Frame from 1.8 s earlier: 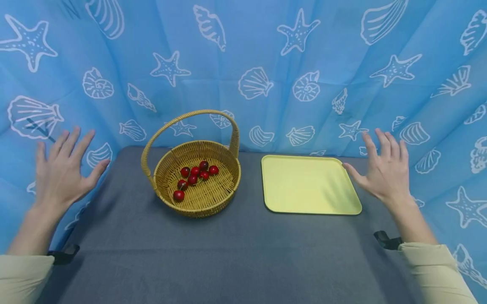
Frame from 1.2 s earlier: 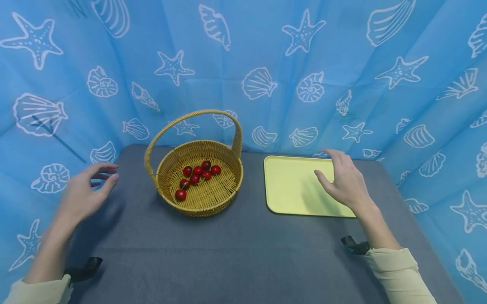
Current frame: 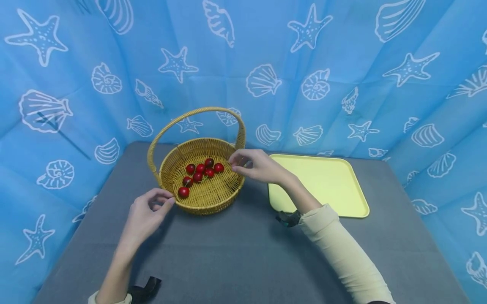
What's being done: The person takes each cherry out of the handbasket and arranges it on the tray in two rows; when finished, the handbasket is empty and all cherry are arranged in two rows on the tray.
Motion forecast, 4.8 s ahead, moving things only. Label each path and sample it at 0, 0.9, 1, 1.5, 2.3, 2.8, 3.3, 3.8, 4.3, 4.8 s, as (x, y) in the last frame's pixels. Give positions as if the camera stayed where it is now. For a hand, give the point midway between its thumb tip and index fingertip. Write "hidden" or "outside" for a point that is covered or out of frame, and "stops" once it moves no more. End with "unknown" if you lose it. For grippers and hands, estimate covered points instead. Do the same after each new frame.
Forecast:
dark red cherry: (209, 163) (209, 163) (209, 163) (209, 163) (208, 163) (209, 158) (208, 156) (222, 153) (261, 147) (278, 155)
right hand: (236, 168) (211, 153) (211, 152) (211, 155) (212, 163) (211, 159) (210, 158) (225, 154) (265, 149) (281, 157)

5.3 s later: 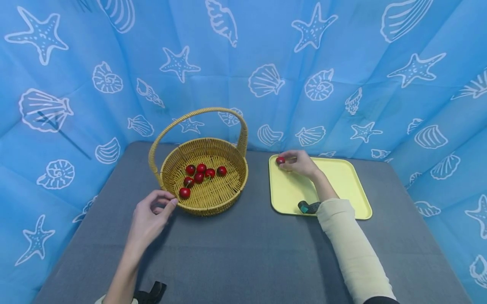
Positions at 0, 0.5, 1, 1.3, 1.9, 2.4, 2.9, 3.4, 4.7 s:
right hand: (284, 162) (284, 162) (289, 155) (282, 151) (254, 153) (228, 158) (211, 159) (200, 156) (204, 165)

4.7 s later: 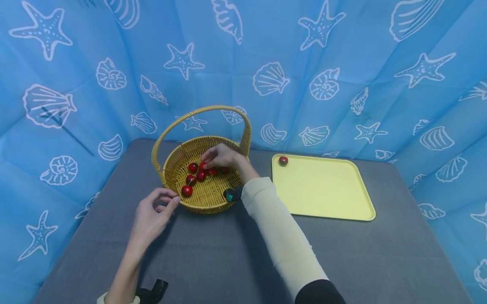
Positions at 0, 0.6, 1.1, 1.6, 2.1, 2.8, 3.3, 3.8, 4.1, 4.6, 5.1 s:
red cherry: (203, 167) (203, 168) (203, 166) (208, 158) (214, 157) (251, 155) (295, 156) (303, 159) (301, 161) stops
right hand: (207, 164) (207, 167) (207, 166) (211, 158) (217, 157) (255, 156) (298, 157) (306, 161) (304, 162) (302, 162) (305, 159)

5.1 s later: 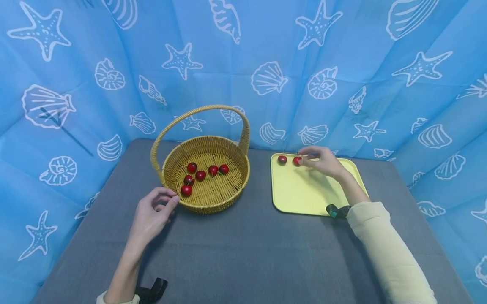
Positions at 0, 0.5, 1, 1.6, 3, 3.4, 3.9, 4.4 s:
right hand: (304, 158) (287, 155) (263, 160) (233, 160) (201, 154) (201, 157) (202, 167) (204, 174)

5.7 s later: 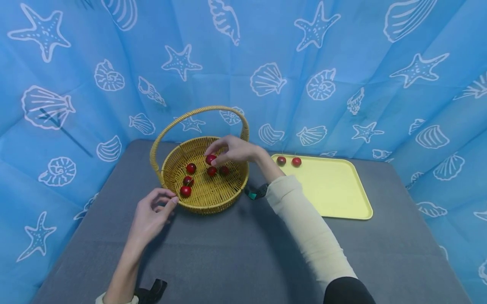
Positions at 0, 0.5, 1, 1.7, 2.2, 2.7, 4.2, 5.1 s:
red cherry: (212, 160) (230, 156) (276, 150) (309, 155) (313, 162) stops
right hand: (213, 160) (233, 157) (277, 155) (310, 156) (314, 162) (314, 163) (262, 156) (209, 155)

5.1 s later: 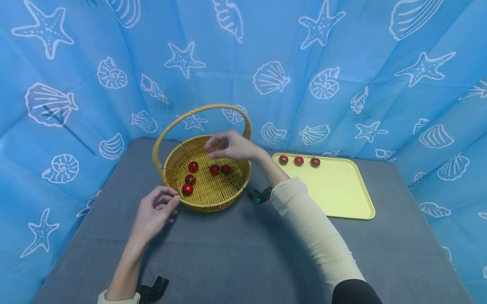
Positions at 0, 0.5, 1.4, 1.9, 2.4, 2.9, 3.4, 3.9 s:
red cherry: (215, 170) (215, 170) (213, 168) (212, 164) (216, 160) (232, 156) (274, 149) (317, 149)
right hand: (212, 154) (208, 150) (213, 168) (214, 165) (217, 161) (234, 156) (275, 151) (320, 148)

